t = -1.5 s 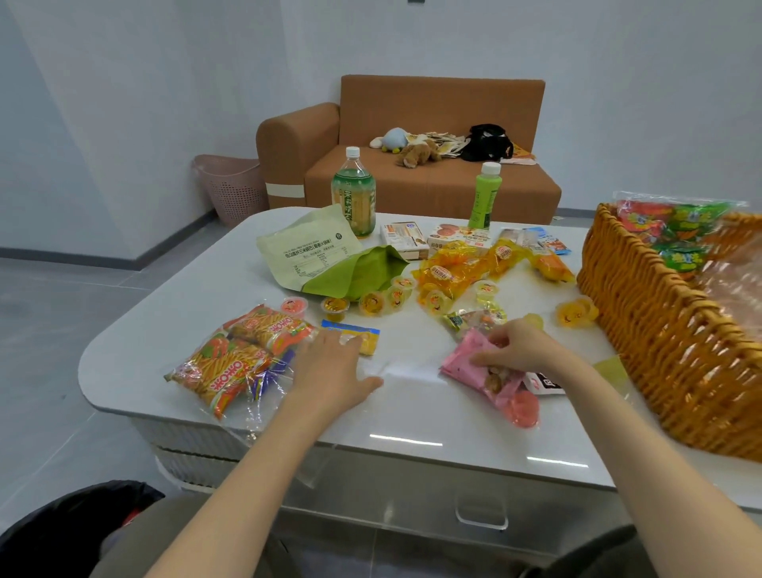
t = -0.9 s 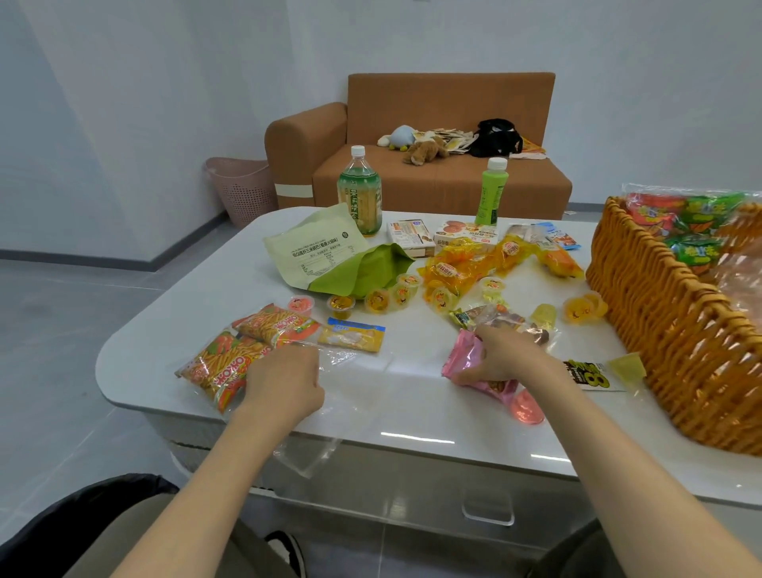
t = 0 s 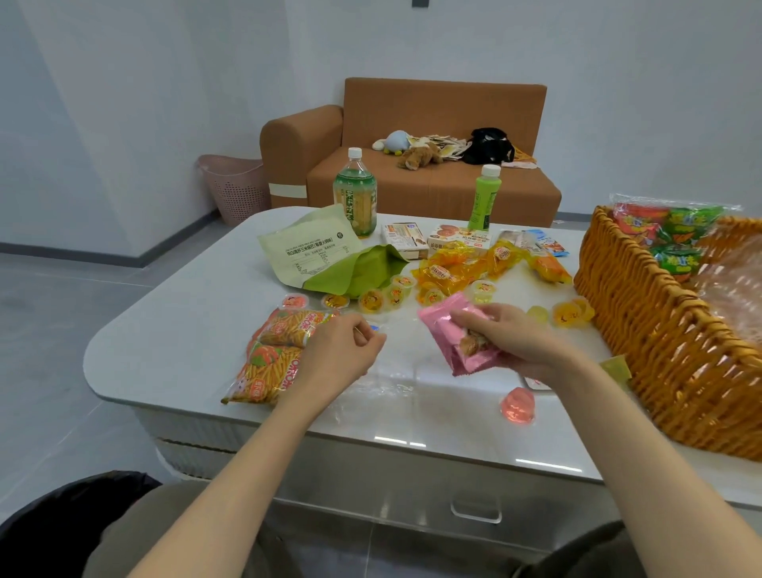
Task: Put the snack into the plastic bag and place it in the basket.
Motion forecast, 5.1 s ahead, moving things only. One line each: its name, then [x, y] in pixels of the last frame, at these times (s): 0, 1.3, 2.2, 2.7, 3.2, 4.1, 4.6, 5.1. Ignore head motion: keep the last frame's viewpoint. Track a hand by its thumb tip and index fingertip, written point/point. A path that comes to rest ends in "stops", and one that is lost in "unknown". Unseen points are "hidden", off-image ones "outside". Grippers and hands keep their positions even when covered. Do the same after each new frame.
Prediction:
clear plastic bag with orange snacks: [304, 364] [320, 372] [345, 370] [352, 369] stops
pink snack packet: [460, 334] [356, 375] [373, 387] [385, 397] stops
clear packets of brown snacks: [486, 323] [486, 323] [486, 323] [486, 323] [486, 323] [482, 310] [480, 327] [500, 289]
pink jelly cup: [518, 405] [518, 405] [518, 405] [518, 405] [478, 357] [467, 344] stops
left hand: [380, 332]/[371, 342] [303, 329]/[292, 310] [335, 333]/[321, 307] [410, 347]/[388, 314] [423, 381]/[409, 343] [428, 352]/[418, 325] [421, 348]/[410, 314] [409, 338]/[400, 335]
right hand: [446, 318]/[451, 316] [365, 364]/[365, 369] [382, 379]/[395, 367] [459, 362]/[473, 340] [465, 361]/[467, 343] [474, 300]/[486, 301] [461, 318]/[473, 312] [501, 267]/[506, 272]

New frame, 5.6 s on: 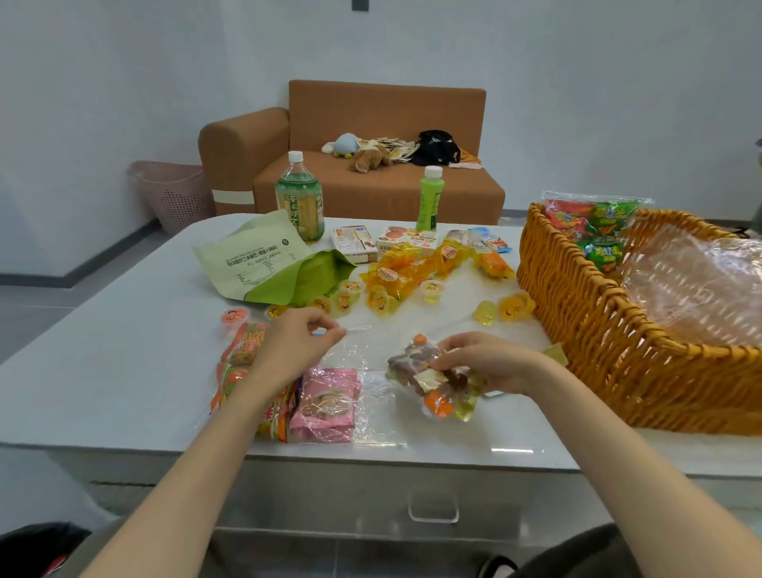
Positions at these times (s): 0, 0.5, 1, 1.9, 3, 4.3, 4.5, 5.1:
clear plastic bag with orange snacks: [298, 387] [304, 384] [296, 386] [289, 401] [269, 417] [318, 402] stops
clear packets of brown snacks: [433, 379] [377, 369] [337, 373] [322, 397] [355, 383] stops
yellow and blue snack packet: [310, 345] [310, 345] [310, 345] [310, 345] [289, 337] [482, 398] [453, 396] [473, 394]
left hand: [345, 328]/[339, 332] [336, 315]/[334, 317] [292, 336]/[285, 315] [324, 351]/[301, 321] [315, 388]/[295, 362] [376, 365]/[357, 339] [360, 357]/[354, 338] [343, 348]/[342, 335]
right hand: [429, 366]/[431, 366] [381, 359]/[379, 362] [361, 373]/[352, 371] [355, 371]/[350, 373] [294, 350]/[315, 343] [472, 394]/[473, 378] [447, 393]/[447, 378] [457, 398]/[454, 365]

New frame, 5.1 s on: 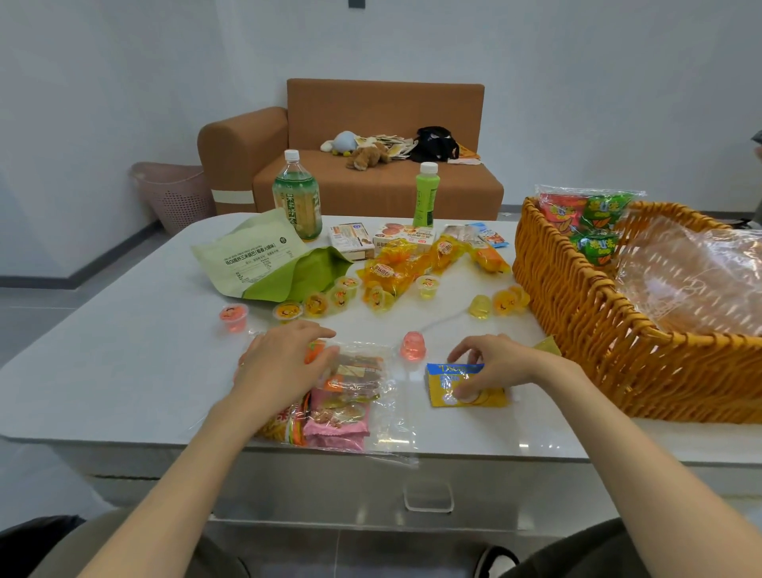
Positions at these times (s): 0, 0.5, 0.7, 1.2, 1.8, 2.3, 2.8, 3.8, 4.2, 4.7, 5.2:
yellow and blue snack packet: [466, 386] [456, 369] [448, 389] [433, 373] [416, 372] [404, 357] [414, 351] [352, 357] [356, 348] [340, 354] [338, 352]
black and white snack packet: hidden [462, 387] [458, 407] [444, 387] [407, 391] [410, 375] [427, 370] [364, 372] [351, 363] [346, 374] [333, 373]
left hand: [337, 342]/[336, 330] [369, 405]/[344, 335] [366, 401]/[345, 340] [353, 389]/[345, 349] [344, 376]/[341, 353] [332, 353]/[329, 352] [323, 344]/[321, 341] [326, 348]/[325, 345] stops
right hand: [450, 390]/[448, 359] [438, 371]/[442, 376] [433, 390]/[434, 395] [426, 371]/[423, 380] [407, 376]/[398, 369] [394, 358]/[395, 362] [403, 353]/[402, 354] [363, 354]/[350, 362] [373, 353]/[384, 352] [364, 366]/[385, 352] [348, 373]/[358, 376]

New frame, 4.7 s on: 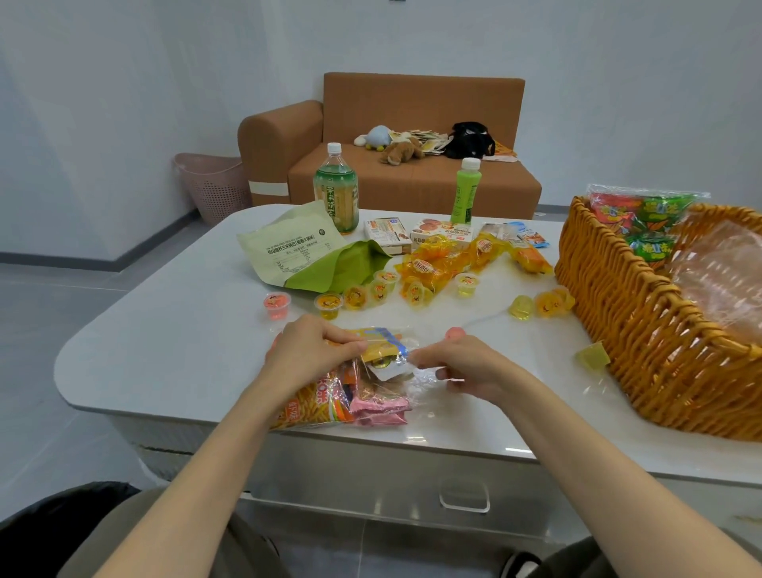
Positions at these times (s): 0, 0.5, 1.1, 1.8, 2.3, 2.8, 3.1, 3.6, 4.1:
black and white snack packet: [388, 367] [376, 365] [364, 372] stops
orange snack packet with white label: [531, 260] [531, 260] [531, 260] [531, 260] [531, 260] [531, 260] [531, 260] [532, 274] [533, 286]
left hand: [369, 341]/[366, 340] [366, 341]/[365, 337] [367, 332]/[366, 333] [364, 337]/[350, 327] [349, 322]/[345, 307] [427, 262]/[428, 237] [454, 230]/[456, 208] [469, 233]/[466, 217] [495, 240]/[482, 225]
right hand: [407, 360]/[427, 348] [392, 367]/[400, 370] [394, 359]/[394, 363] [399, 356]/[401, 348] [444, 347]/[429, 327] [504, 284]/[489, 265] [514, 251]/[510, 235] [510, 226]/[513, 219] [492, 220]/[507, 217]

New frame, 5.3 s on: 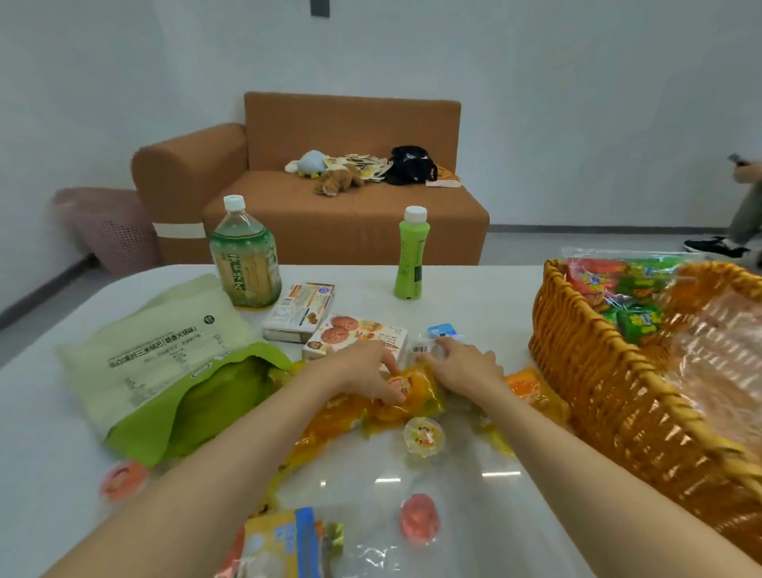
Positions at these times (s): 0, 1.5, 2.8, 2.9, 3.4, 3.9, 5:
clear plastic bag with orange snacks: [292, 553] [305, 486] [291, 471] [273, 464] [264, 475] [255, 476] [258, 467]
yellow and blue snack packet: [282, 543] [282, 543] outside outside outside outside outside
bunch of orange snack packets: [363, 405] outside stops
white box with red cookie pictures: [355, 337] [359, 362] stops
clear wrapped biscuit packet: [423, 350] [425, 412] stops
small blue snack packet: [443, 335] [476, 400] stops
orange snack packet with white label: [530, 396] [545, 470] stops
left hand: [406, 394]/[400, 370] outside outside outside outside outside outside
right hand: [420, 348]/[440, 337] outside/[400, 554] outside outside outside outside outside

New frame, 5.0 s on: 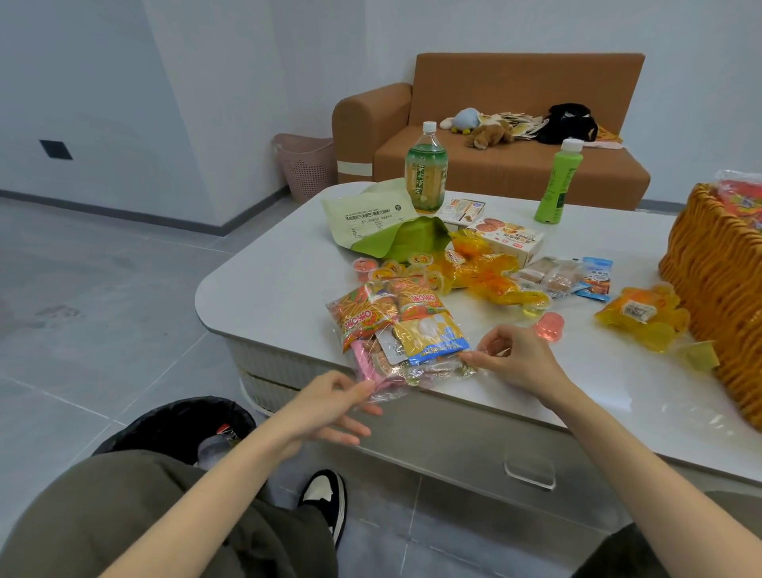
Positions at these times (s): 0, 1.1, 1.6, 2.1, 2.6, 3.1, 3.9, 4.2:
clear plastic bag with orange snacks: [399, 334] [401, 331] [403, 336] [398, 339] [399, 336] [397, 334] [626, 205] outside
pink snack packet: [369, 364] [368, 356] [367, 356] [370, 356] [366, 356] [372, 343] [615, 159] outside
clear packets of brown snacks: [431, 369] hidden [424, 377] [430, 371] [429, 371] [435, 354] [693, 234] outside
left hand: [379, 380]/[366, 391] [418, 360]/[385, 368] [402, 379]/[387, 371] [409, 382]/[407, 378] [401, 385]/[405, 376] [391, 378]/[401, 371] [537, 185]/[555, 163] outside
right hand: [459, 355]/[480, 355] [418, 357]/[463, 359] [447, 360]/[469, 366] [457, 350]/[472, 315] [450, 359]/[450, 323] [470, 366]/[443, 316] [742, 144]/[689, 164] outside

